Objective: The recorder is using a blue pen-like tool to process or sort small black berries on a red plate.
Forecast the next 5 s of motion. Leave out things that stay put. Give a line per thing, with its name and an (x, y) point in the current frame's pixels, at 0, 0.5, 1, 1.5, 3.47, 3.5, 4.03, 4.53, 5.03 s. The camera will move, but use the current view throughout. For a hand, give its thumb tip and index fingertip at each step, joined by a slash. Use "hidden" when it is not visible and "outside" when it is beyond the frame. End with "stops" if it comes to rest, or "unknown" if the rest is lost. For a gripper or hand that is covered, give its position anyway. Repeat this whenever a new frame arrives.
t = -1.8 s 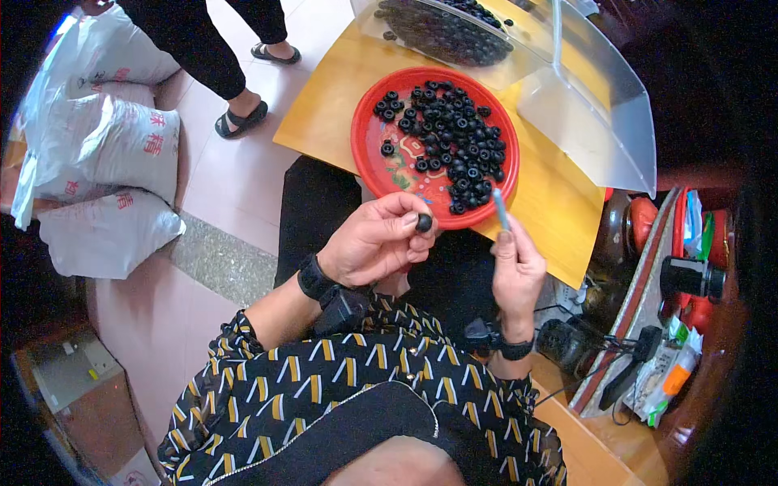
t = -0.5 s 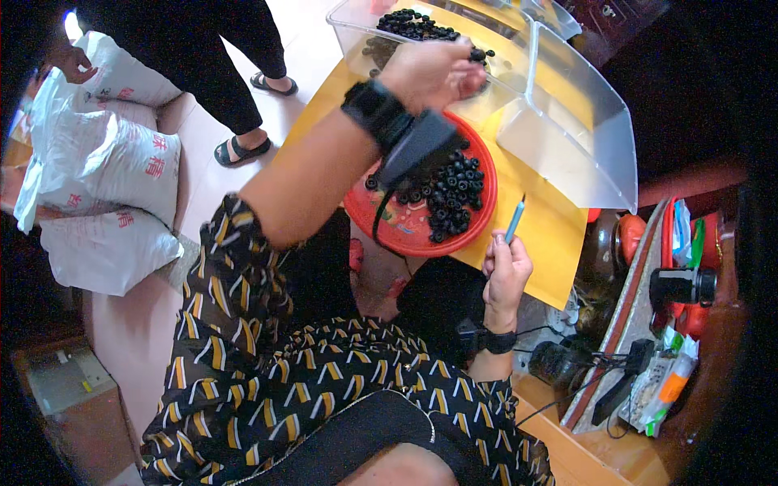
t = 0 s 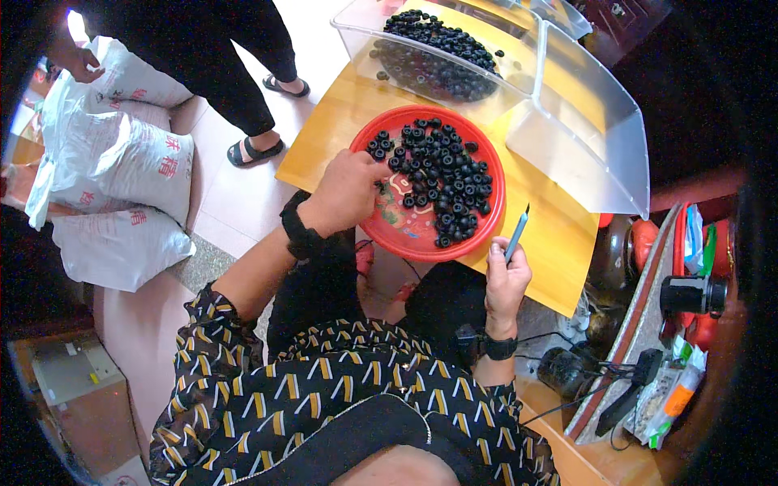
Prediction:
blue-handled craft knife: (517, 234) (515, 238) (447, 257) (434, 265) (451, 234) (452, 234) (477, 230) (514, 241) (505, 243)
small round black piece: (381, 186) (408, 209) (414, 243) (408, 241) (422, 258) (422, 258) (439, 212) hidden hidden
left hand: (379, 183)/(382, 174) (402, 219)/(405, 207) (401, 241)/(417, 229) (397, 236)/(406, 229) (411, 254)/(422, 250) (412, 255)/(422, 250) (430, 202)/(435, 205) (432, 134)/(434, 141) (408, 208)/(409, 200)
right hand: (496, 245)/(495, 240) (493, 247)/(493, 241) (454, 275)/(458, 251) (447, 281)/(451, 257) (423, 260)/(431, 250) (423, 260)/(431, 251) (457, 251)/(459, 241) (492, 251)/(491, 246) (485, 250)/(485, 244)

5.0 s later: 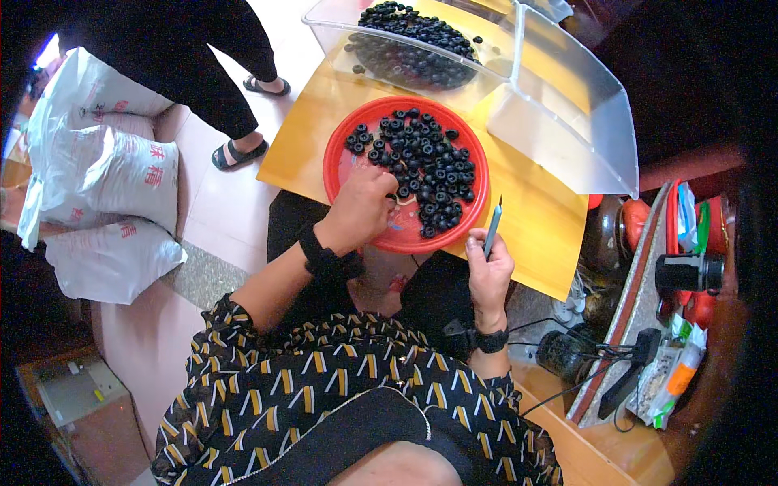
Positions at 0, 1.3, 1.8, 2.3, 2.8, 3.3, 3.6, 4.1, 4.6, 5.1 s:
blue-handled craft knife: (492, 230) (414, 253) (416, 253) (417, 253) (439, 229) (426, 225) (430, 219) (446, 227) (439, 249) (433, 253)
small round black piece: (391, 196) (387, 226) (390, 228) (388, 232) (382, 246) (400, 244) (404, 249) (408, 234) (400, 227) (396, 232)
left hand: (392, 200)/(392, 192) (374, 221)/(392, 214) (377, 222)/(395, 215) (375, 225)/(394, 220) (376, 244)/(393, 240) (390, 236)/(400, 233) (396, 240)/(404, 238) (397, 231)/(414, 222) (384, 223)/(402, 210) (380, 231)/(396, 218)
right hand: (472, 238)/(472, 231) (428, 273)/(432, 245) (430, 271)/(435, 245) (430, 268)/(435, 244) (458, 249)/(459, 234) (410, 250)/(416, 234) (410, 249)/(411, 239) (432, 253)/(430, 241) (441, 264)/(446, 247) unknown

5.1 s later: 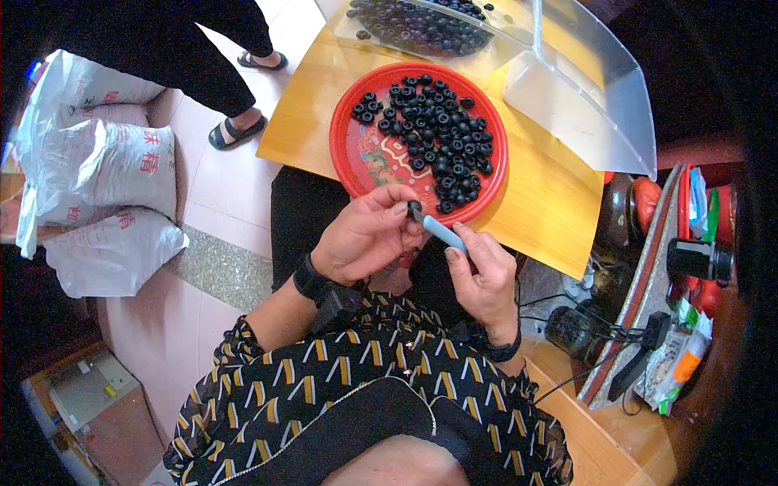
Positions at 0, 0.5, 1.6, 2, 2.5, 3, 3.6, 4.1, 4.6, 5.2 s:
blue-handled craft knife: (451, 230) (444, 234) (459, 202) (462, 202) (480, 200) (536, 188) (520, 193) (512, 197) (512, 191) (461, 205)
small round black piece: (413, 209) (417, 214) (430, 236) (436, 234) (468, 146) (496, 49) hidden hidden hidden hidden
small round black piece: (418, 163) (418, 163) (418, 163) (418, 163) (418, 163) (418, 163) (418, 163) (418, 163) (430, 196) (432, 223)
left hand: (395, 208)/(412, 193) (402, 210)/(414, 199) (420, 228)/(430, 222) (427, 226)/(435, 222) (448, 227)/(454, 226) (480, 39)/(487, 57) (392, 151)/(402, 138) (395, 161)/(406, 144) (425, 197)/(432, 187) (421, 220)/(431, 212)

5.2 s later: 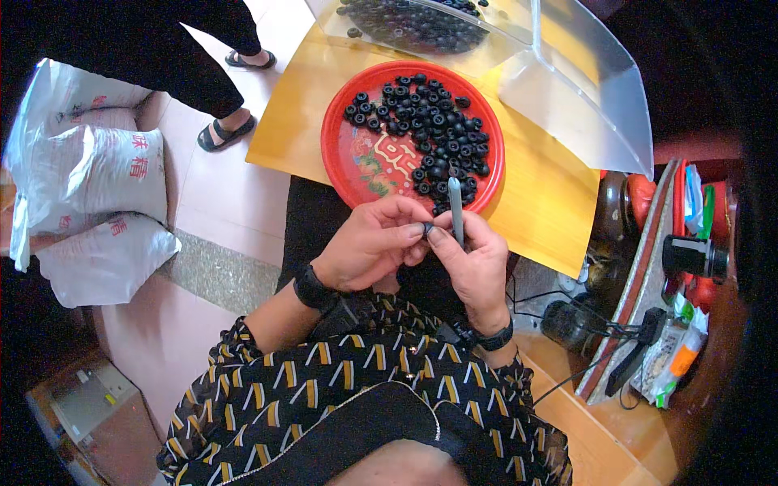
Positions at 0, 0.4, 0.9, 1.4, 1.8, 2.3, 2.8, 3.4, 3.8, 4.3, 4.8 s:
blue-handled craft knife: (457, 209) (450, 225) (442, 241) (443, 244) (486, 214) (461, 216) (449, 211) (435, 242) (437, 240) (471, 228) (461, 206)
small round black piece: (428, 228) (417, 219) (419, 219) (419, 224) (414, 222) (427, 235) (429, 240) (406, 213) (408, 218) (414, 230) (424, 241)
left hand: (417, 226)/(427, 217) (404, 214)/(420, 205) (401, 213)/(419, 202) (401, 218)/(418, 206) (400, 219)/(419, 209) (411, 231)/(427, 220) (414, 238)/(431, 228) (385, 212)/(401, 194) (385, 221)/(402, 199) (401, 228)/(414, 219) (411, 239)/(421, 229)
right hand: (431, 231)/(432, 226) (458, 244)/(461, 218) (456, 261)/(460, 233) (456, 260)/(461, 234) (492, 235)/(495, 214) (446, 240)/(447, 222) (443, 240)/(432, 229) (443, 259)/(451, 234) (445, 258)/(449, 235) (455, 246)/(462, 228) (436, 233)/(437, 225)

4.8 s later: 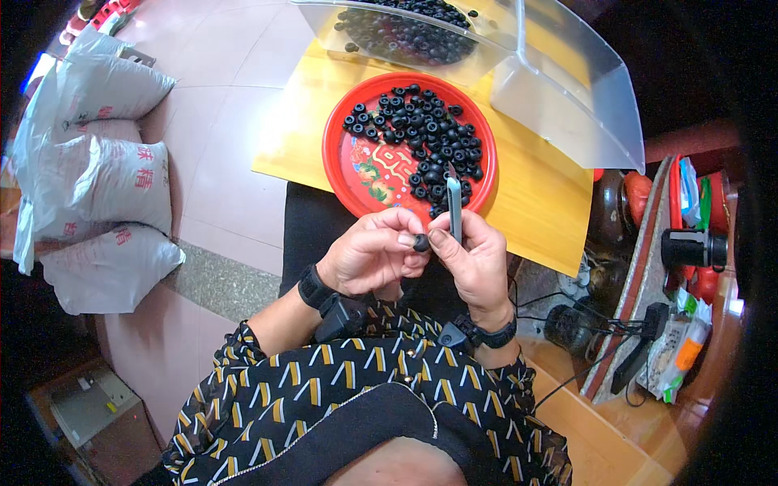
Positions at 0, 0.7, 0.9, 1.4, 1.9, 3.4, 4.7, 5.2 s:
blue-handled craft knife: (455, 208) (524, 192) (523, 195) (519, 198) (509, 187) (467, 211) (437, 244) (437, 242)
small round black piece: hidden hidden hidden hidden (401, 204) (395, 227) (413, 219) (412, 221)
left hand: (409, 240)/(418, 231) (431, 50)/(438, 58) (387, 133)/(395, 127) (381, 154)/(388, 142) (392, 207)/(398, 192) (383, 225)/(397, 219) (399, 217)/(411, 206) (399, 218)/(410, 207)
right hand: (432, 234)/(433, 227) (507, 205)/(501, 209) (503, 206)/(498, 209) (499, 206)/(496, 209) (509, 206)/(496, 195) (470, 235)/(473, 218) (447, 262)/(453, 240) (447, 261)/(453, 238)

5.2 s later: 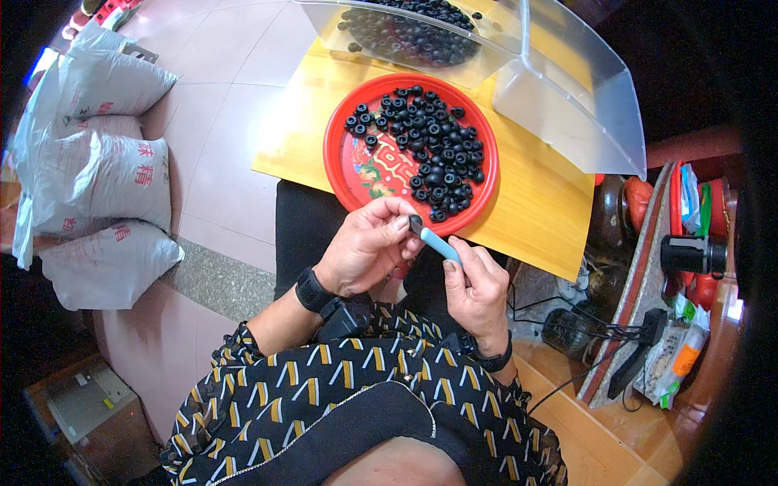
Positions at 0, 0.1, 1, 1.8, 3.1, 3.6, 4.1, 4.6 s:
blue-handled craft knife: (439, 244) (439, 245) (454, 207) (481, 210) (442, 248) (443, 250) (480, 215) (471, 216)
small round black piece: (415, 222) (415, 223) (420, 231) (453, 234) (418, 222) (417, 229) (419, 226) (451, 251)
left hand: (401, 219)/(413, 208) (401, 221)/(413, 210) (407, 228)/(418, 220) (444, 228)/(454, 219) (402, 216)/(416, 209) (400, 221)/(417, 214) (404, 220)/(420, 217) (443, 246)/(451, 241)
right hand: (448, 263)/(455, 240) (449, 262)/(455, 238) (438, 233)/(439, 217) (466, 239)/(459, 225) (450, 268)/(458, 245) (453, 267)/(459, 244) (478, 233)/(483, 219) (460, 246)/(451, 232)

